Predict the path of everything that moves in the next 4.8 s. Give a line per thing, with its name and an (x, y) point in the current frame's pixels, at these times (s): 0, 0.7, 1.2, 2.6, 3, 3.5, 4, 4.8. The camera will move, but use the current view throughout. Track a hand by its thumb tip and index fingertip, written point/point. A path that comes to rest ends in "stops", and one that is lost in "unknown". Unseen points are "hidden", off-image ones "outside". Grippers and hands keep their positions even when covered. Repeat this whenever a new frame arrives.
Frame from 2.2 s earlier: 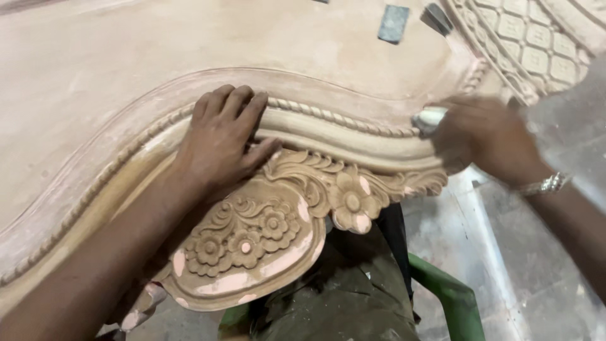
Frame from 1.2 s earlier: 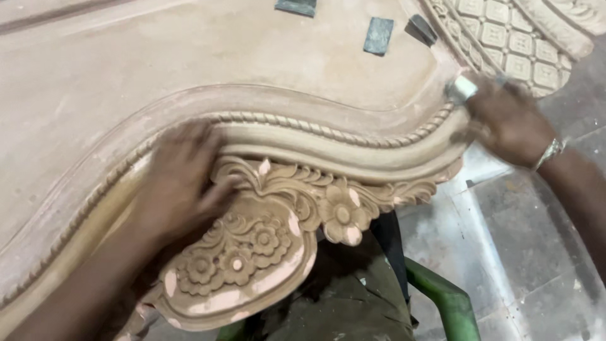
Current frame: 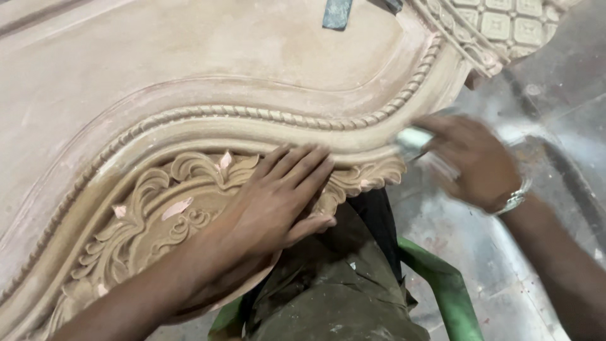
folded grey sandpaper piece: (407, 148) (400, 138) (547, 113) hidden hidden (454, 57) hidden hidden
left hand: (335, 221)/(330, 157) (344, 232)/(342, 173) (368, 229)/(370, 156) (415, 165)/(410, 107) (416, 163)/(410, 105) (421, 162)/(416, 102) stops
right hand: (411, 166)/(404, 142) (418, 144)/(411, 132) (552, 128)/(526, 119) (439, 61)/(449, 53) (441, 62)/(452, 56) (461, 58)/(469, 54) (447, 39)/(446, 40) (456, 41)/(458, 42)

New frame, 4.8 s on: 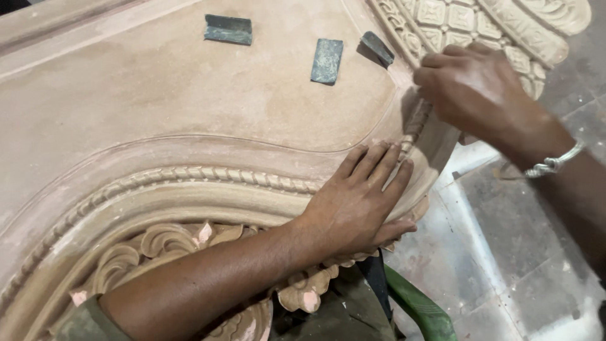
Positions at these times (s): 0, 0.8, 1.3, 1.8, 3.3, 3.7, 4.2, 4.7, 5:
folded grey sandpaper piece: hidden (446, 94) (429, 122) hidden hidden hidden (436, 148) (420, 151) (410, 152)
left hand: (412, 227)/(404, 161) (414, 227)/(402, 163) (413, 230)/(399, 166) (411, 226)/(398, 167) (403, 215)/(395, 171) (408, 212)/(394, 169) (403, 213)/(393, 169) (405, 209)/(395, 179) (398, 203)/(389, 178)
right hand: (439, 89)/(441, 90) (433, 90)/(452, 97) (422, 128)/(433, 127) (425, 129)/(427, 125) (417, 138)/(433, 140) (414, 140)/(423, 143) (408, 143)/(426, 148) (407, 140)/(418, 150) (427, 147)/(441, 149)

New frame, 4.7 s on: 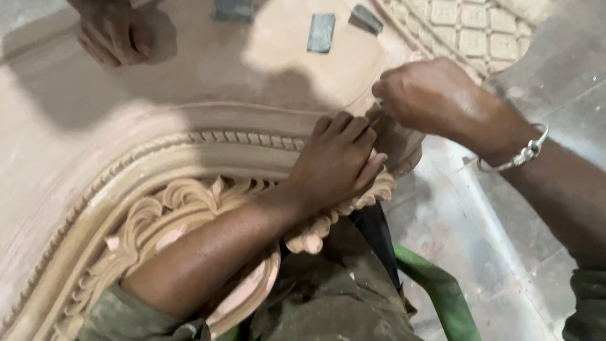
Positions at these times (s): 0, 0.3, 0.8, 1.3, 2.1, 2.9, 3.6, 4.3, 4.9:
folded grey sandpaper piece: (399, 110) (390, 111) (375, 114) (416, 98) (373, 124) (375, 124) (394, 106) (380, 116) (369, 124)
left hand: (383, 160)/(374, 133) (378, 156)/(370, 135) (369, 143)/(361, 134) (364, 142)/(355, 136) (352, 146)/(353, 139) (345, 136)/(347, 132) (324, 134)/(329, 121) (318, 163)/(321, 142) (316, 160)/(319, 139)
right hand: (386, 100)/(398, 110) (404, 104)/(418, 106) (382, 114)/(396, 112) (391, 104)/(404, 107) (373, 115)/(389, 114) (364, 123)/(377, 122) (372, 113)/(386, 114) (342, 123)/(355, 125) (351, 123)/(367, 134)

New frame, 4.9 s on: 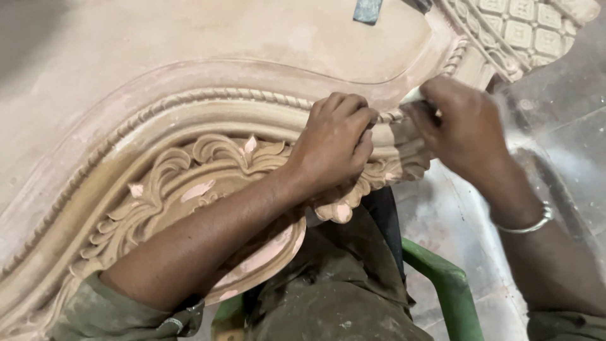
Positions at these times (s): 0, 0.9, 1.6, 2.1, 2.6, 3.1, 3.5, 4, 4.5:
folded grey sandpaper piece: (426, 108) (425, 115) (399, 121) (419, 97) (393, 111) (454, 125) (454, 166) (457, 127) (409, 123)
left hand: (368, 136)/(373, 116) (355, 132)/(367, 101) (357, 129)/(366, 94) (356, 129)/(365, 88) (355, 129)/(363, 85) (446, 179)/(433, 123) (430, 172)/(437, 143) (381, 107)/(383, 83) (355, 114)/(352, 113)
right hand: (407, 105)/(421, 118) (408, 117)/(421, 124) (383, 113)/(399, 121) (391, 103)/(404, 107) (392, 108)/(402, 121) (509, 94)/(499, 92) (428, 177)/(410, 145) (431, 126)/(446, 126) (391, 120)/(412, 118)

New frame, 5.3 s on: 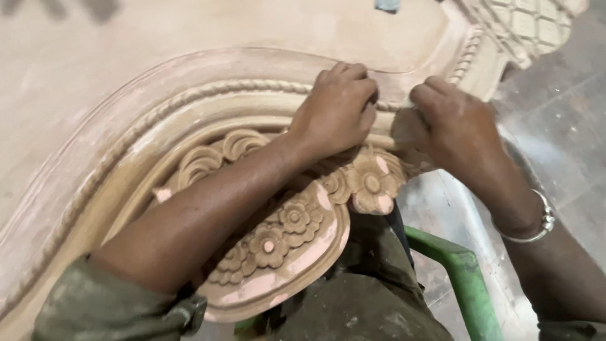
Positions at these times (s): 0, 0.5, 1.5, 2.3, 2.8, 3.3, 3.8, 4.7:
folded grey sandpaper piece: (405, 100) (394, 95) (392, 102) (403, 136) (395, 124) (419, 133) (377, 127) (370, 115)
left hand: (363, 103)/(362, 104) (362, 98)/(362, 98) (347, 80)/(347, 82) (340, 71)/(344, 81) (338, 67)/(344, 75) (335, 65)/(341, 73) (330, 64)/(335, 68) (324, 72)/(327, 81)
right hand: (406, 102)/(420, 102) (384, 92)/(402, 95) (377, 84)/(391, 92) (374, 95)/(386, 99) (379, 82)/(388, 89) (373, 93)/(383, 95) (362, 82)/(372, 89) (350, 78)/(364, 82)

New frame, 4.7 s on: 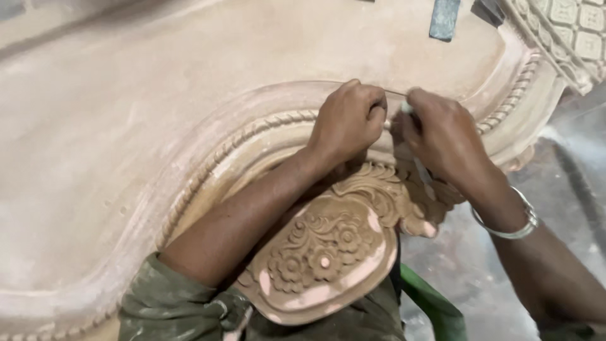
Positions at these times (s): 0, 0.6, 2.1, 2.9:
folded grey sandpaper piece: (417, 152) (428, 151) (428, 157) (432, 151)
left hand: (372, 106)/(373, 114) (374, 118)/(379, 119) (360, 116)/(364, 118) (357, 113)/(364, 117)
right hand: (399, 115)/(412, 119) (414, 118)/(436, 118) (402, 118)/(417, 119) (403, 117)/(415, 117)

